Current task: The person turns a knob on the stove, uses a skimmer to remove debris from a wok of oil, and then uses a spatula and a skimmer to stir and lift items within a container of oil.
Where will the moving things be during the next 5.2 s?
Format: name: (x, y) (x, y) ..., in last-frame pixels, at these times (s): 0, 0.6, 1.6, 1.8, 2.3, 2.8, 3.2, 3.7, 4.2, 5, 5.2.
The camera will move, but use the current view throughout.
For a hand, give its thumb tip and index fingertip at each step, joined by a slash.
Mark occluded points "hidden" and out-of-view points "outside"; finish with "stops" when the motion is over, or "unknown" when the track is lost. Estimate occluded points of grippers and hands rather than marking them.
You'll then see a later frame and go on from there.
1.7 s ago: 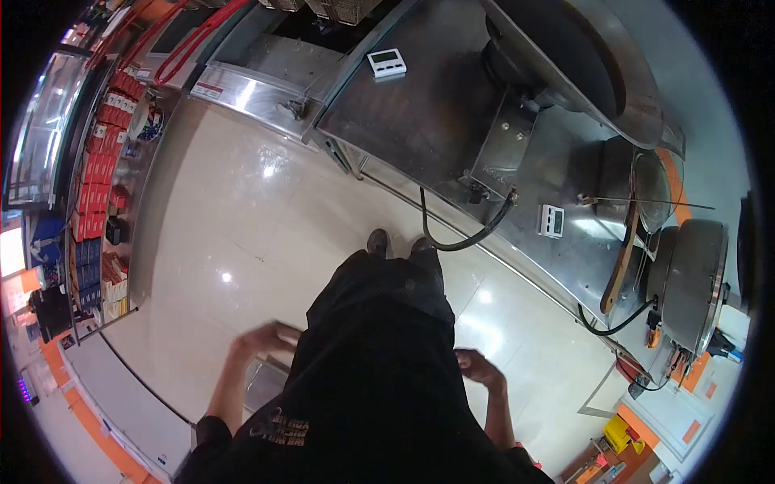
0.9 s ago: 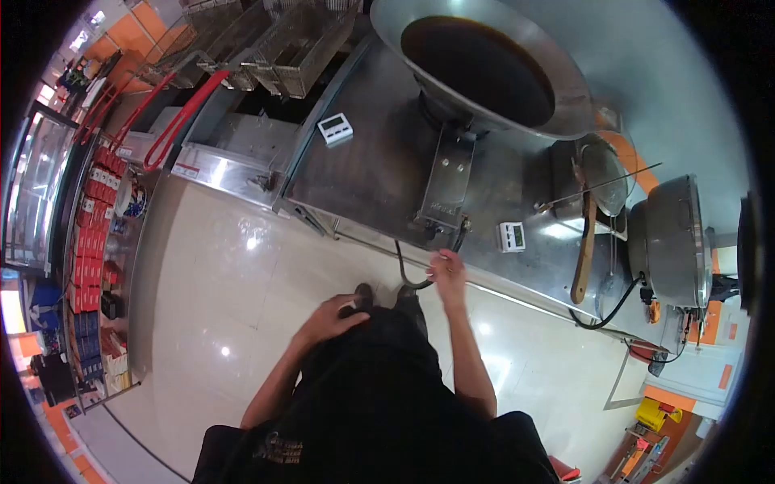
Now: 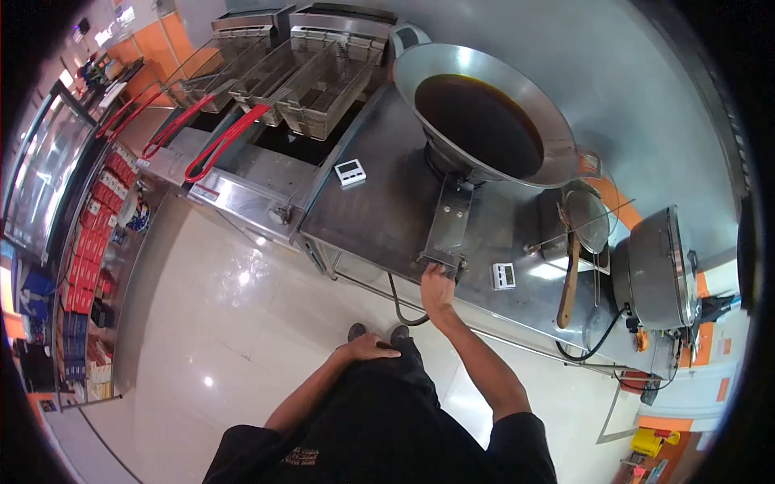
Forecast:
round fine-mesh strainer: (587, 220) (587, 220) (587, 220) (587, 220) (587, 220) (587, 220) (587, 220) (587, 220) (587, 220) (603, 216) (656, 215)
left hand: (399, 352)/(389, 345) (303, 345)/(308, 352) (293, 347)/(294, 349) (298, 359)/(299, 360) (317, 372)/(315, 366) (315, 369)/(315, 366) (313, 361)/(312, 359) (327, 354)/(323, 353) (414, 353)/(407, 353) (407, 374)/(405, 374) (403, 388)/(400, 384)
right hand: (429, 271)/(434, 265) (432, 275)/(437, 272) (441, 271)/(431, 271) (434, 269)/(428, 267) (430, 264)/(433, 268) (468, 290)/(466, 291) (501, 300)/(499, 300) (497, 358)/(495, 357) (540, 370)/(536, 371) (617, 269)/(621, 261) (648, 274)/(647, 268)

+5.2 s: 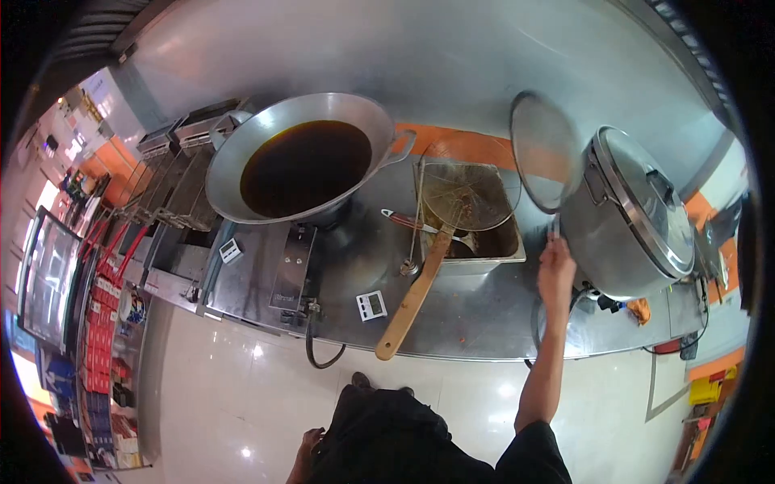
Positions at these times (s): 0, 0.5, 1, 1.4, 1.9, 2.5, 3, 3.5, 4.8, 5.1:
round fine-mesh strainer: (545, 154) (293, 118) (354, 103) (352, 134) (322, 147) (326, 144) (311, 166) (294, 175) (328, 68) (414, 44)
left hand: (324, 428)/(324, 423) (303, 410)/(305, 410) (256, 408)/(262, 412) (262, 401)/(267, 402) (254, 398)/(260, 402) (257, 405)/(262, 408) (258, 413)/(264, 417) (252, 405)/(257, 407) (256, 390)/(261, 393) (263, 394)/(271, 395)
right hand: (549, 244)/(548, 234) (323, 184)/(330, 185) (365, 120)/(368, 118) (375, 136)/(372, 131) (332, 150)/(335, 155) (337, 147)/(339, 154) (321, 166)/(327, 169) (310, 176)/(317, 182) (332, 83)/(343, 93) (450, 75)/(452, 87)

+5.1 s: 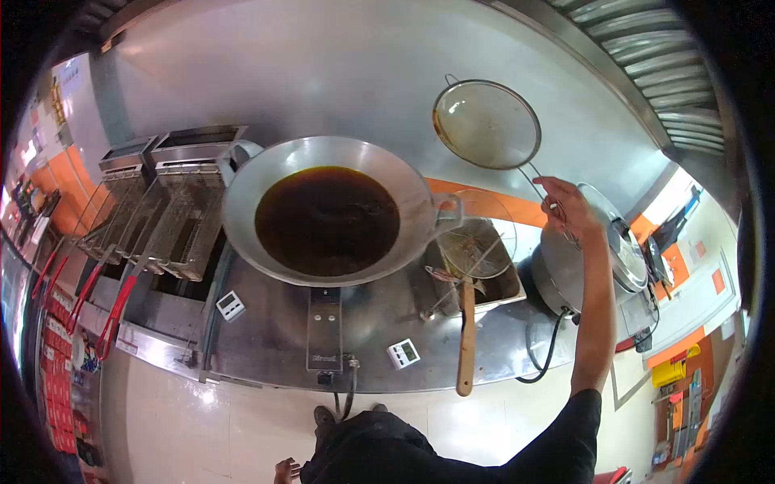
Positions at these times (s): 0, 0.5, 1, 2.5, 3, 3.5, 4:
round fine-mesh strainer: (487, 125) (529, 240) (512, 280) (572, 190) (378, 156) (369, 166) (350, 190)
left hand: (285, 456)/(290, 455) (309, 441)/(311, 443) (330, 448)/(329, 450) (317, 450)/(317, 451) (282, 450)/(286, 452) (274, 455)/(276, 457) (275, 456)/(278, 459)
right hand: (547, 178)/(535, 182) (565, 291)/(564, 280) (558, 318)/(555, 313) (587, 265)/(587, 254) (435, 194)/(433, 178) (416, 192)/(413, 180) (401, 208)/(397, 198)

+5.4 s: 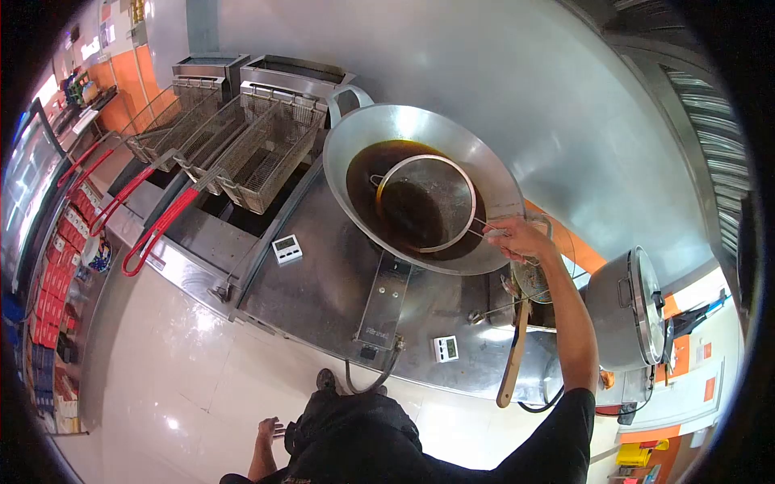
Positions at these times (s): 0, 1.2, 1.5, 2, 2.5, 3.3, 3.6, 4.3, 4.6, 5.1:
round fine-mesh strainer: (426, 203) (583, 156) (580, 243) (544, 272) stops
wire skimmer with wooden handle: (524, 309) (524, 309) (524, 309) (524, 309) (524, 309) (558, 300) (555, 302) (562, 313) stops
slotted metal spatula with brown handle: (511, 288) (511, 288) (511, 288) (511, 288) (522, 292) (560, 305) (563, 313) (587, 315) (606, 292) (600, 284)
long metal probe thermometer: (515, 304) (515, 304) (515, 304) (515, 304) (515, 304) (514, 289) (519, 281) (546, 304) (532, 326) (538, 310)
left hand: (276, 413)/(279, 417) (278, 409)/(279, 411) (287, 406)/(286, 408) (349, 403)/(344, 412) (466, 369)/(459, 367) (493, 317)/(489, 314) (495, 320)/(492, 320) (493, 339)/(493, 333) (471, 336)/(472, 329) (485, 321)/(487, 312)
right hand: (491, 238)/(486, 231) (613, 230)/(604, 226) (590, 292)/(587, 289) (552, 303)/(556, 297) (520, 295)/(522, 281) (563, 310)/(566, 298) (565, 320)/(567, 306) (600, 314)/(601, 308) (622, 290)/(623, 281) (611, 279)/(606, 272)

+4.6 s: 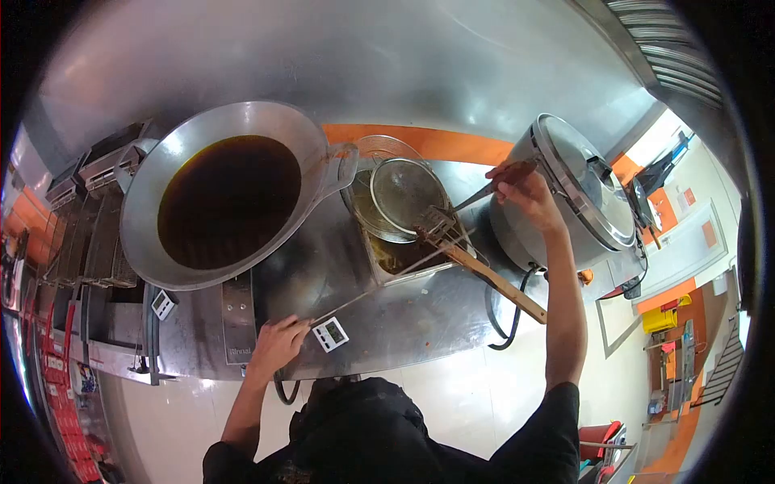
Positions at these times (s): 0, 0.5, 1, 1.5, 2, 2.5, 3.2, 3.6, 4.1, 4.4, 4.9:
slotted metal spatula with brown handle: (477, 196) (460, 189) (472, 188) (485, 185) (489, 215) (488, 220) (486, 227) (491, 224) (509, 204) (496, 220) (527, 230)
long metal probe thermometer: (385, 286) (390, 260) (403, 254) (407, 254) (407, 253) (408, 266) (418, 267) (418, 264) (419, 258) (423, 260) (414, 259)
left hand: (307, 327)/(310, 317) (310, 306)/(312, 294) (317, 297)/(319, 284) (326, 292)/(327, 282) (334, 299)/(329, 295) (339, 309)/(334, 305) (343, 303)/(338, 299) (345, 298)/(341, 293) (346, 295)/(340, 293) stops
right hand: (501, 182)/(498, 168) (466, 177)/(455, 170) (477, 175)/(463, 167) (490, 173)/(485, 169) (495, 211)/(486, 205) (495, 217)/(483, 212) (488, 229)/(477, 222) (496, 223)/(486, 215) (515, 202)/(508, 201) (494, 224)/(484, 215) (553, 241)/(547, 237)

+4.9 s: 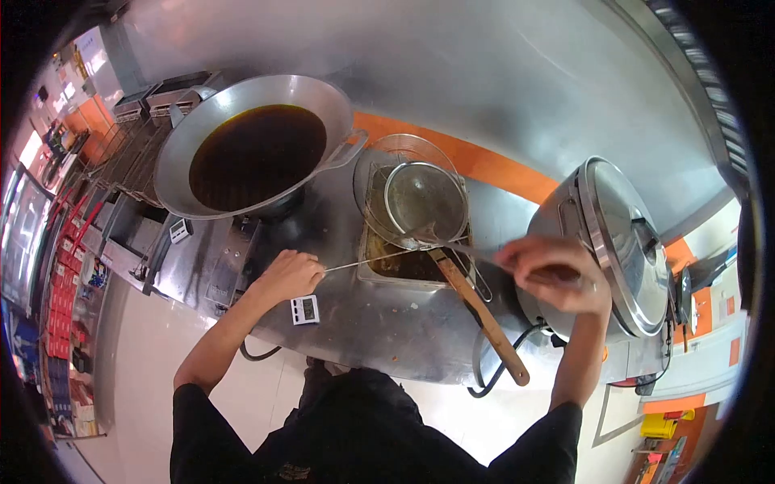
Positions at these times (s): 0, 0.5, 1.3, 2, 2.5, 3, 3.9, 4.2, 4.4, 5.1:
slotted metal spatula with brown handle: (487, 255) (508, 285) (520, 267) (513, 273) (512, 278) (509, 278) (507, 280) stops
long metal probe thermometer: (381, 258) (383, 265) (325, 286) (357, 240) (363, 235) (361, 226) (355, 226) (358, 233) stops
left hand: (319, 272)/(317, 271) (312, 274)/(312, 268) (273, 347)/(274, 348) (344, 269)/(345, 273) (346, 271)/(348, 276) (349, 259)/(350, 265) (339, 272)/(341, 276) (341, 277)/(342, 280) (340, 276)/(342, 278) (345, 271)/(346, 274)
right hand: (525, 284)/(516, 274) (549, 338)/(557, 339) (552, 320)/(563, 316) (549, 323)/(560, 319) (546, 324)/(556, 317) (544, 321)/(551, 315) (536, 317)/(543, 309) stops

